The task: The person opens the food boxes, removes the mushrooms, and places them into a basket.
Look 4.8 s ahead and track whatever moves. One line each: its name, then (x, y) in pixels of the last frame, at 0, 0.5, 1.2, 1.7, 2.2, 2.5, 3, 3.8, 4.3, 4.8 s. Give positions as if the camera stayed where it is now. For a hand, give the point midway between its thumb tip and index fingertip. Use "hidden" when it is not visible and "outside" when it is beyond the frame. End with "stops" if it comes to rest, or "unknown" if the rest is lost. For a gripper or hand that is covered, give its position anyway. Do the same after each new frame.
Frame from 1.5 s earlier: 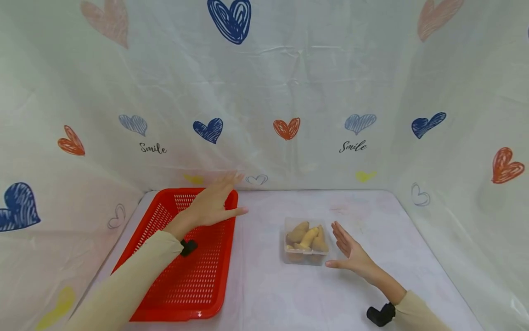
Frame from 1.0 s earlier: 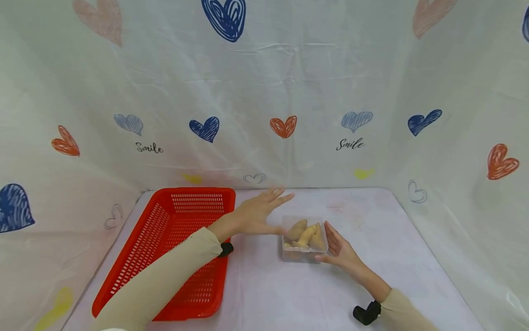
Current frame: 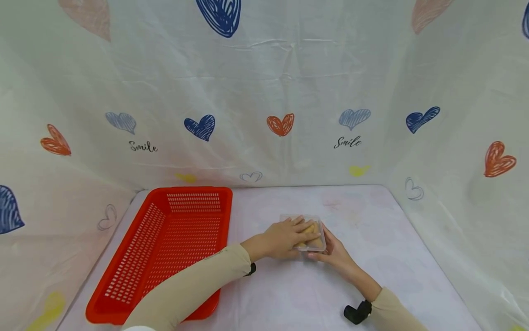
clear plastic hinged box lid: (303, 233) (302, 233) (303, 232) (303, 233) (303, 230) (303, 224) (300, 206) (297, 200) stops
left hand: (309, 247) (311, 246) (310, 249) (313, 246) (313, 242) (312, 238) (302, 204) (287, 187) (283, 189) (278, 193)

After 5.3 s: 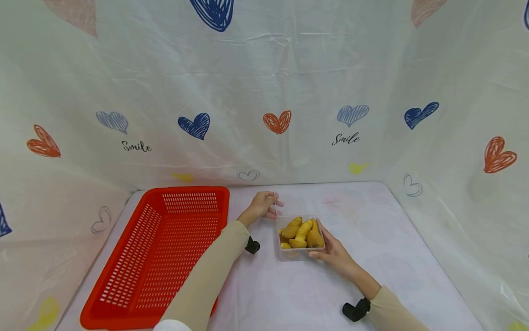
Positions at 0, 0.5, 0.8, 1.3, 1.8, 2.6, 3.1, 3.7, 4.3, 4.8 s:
left hand: (275, 196) (275, 198) (274, 195) (272, 177) (290, 184) (307, 232) (306, 237) (306, 236) (306, 234) (305, 229)

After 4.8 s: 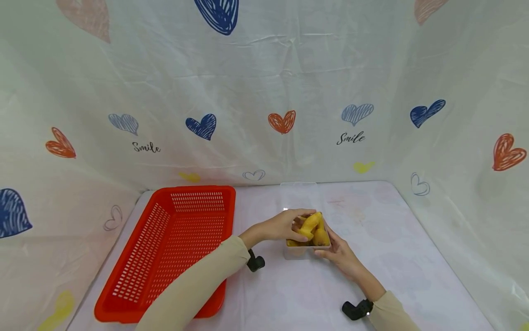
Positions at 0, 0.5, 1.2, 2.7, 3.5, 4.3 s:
yellow mushroom: (310, 225) (292, 204) (250, 192) (212, 221) (208, 227) (208, 227)
left hand: (310, 228) (293, 206) (248, 192) (210, 222) (206, 217) (235, 188)

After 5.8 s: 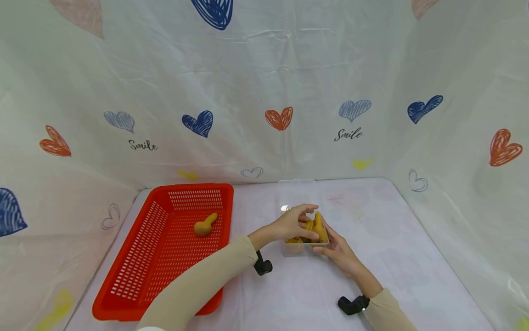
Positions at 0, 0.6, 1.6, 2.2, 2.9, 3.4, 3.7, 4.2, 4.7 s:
yellow mushroom: (319, 230) (319, 229) (319, 227) (320, 227) (319, 225) (312, 214) (299, 207) (267, 194) (233, 192)
left hand: (318, 222) (319, 226) (321, 226) (324, 227) (322, 222) (313, 210) (299, 203) (265, 188) (228, 187)

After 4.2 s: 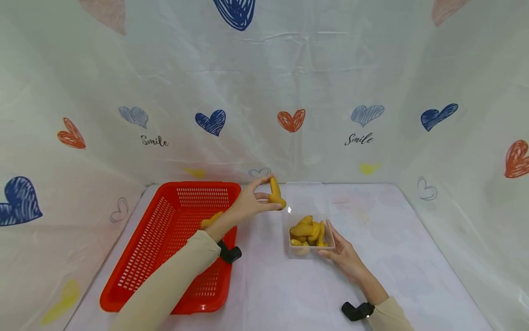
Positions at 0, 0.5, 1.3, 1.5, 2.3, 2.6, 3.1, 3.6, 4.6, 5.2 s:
yellow mushroom: (276, 195) (242, 192) (205, 201) (201, 204) (194, 215) (195, 217) (201, 214) stops
left hand: (274, 189) (237, 187) (199, 198) (195, 201) (189, 212) (188, 214) (191, 201) (215, 190) (277, 196) (306, 215)

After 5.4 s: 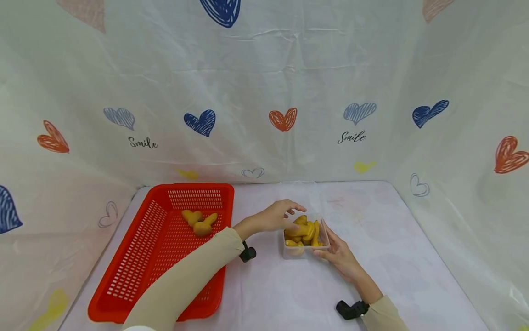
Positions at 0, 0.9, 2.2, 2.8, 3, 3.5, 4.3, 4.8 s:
yellow mushroom: (300, 231) (301, 230) (306, 230) (306, 221) (301, 217) (271, 207) (226, 209) (209, 220)
left hand: (302, 221) (300, 234) (305, 234) (301, 224) (295, 219) (264, 210) (218, 212) (199, 223)

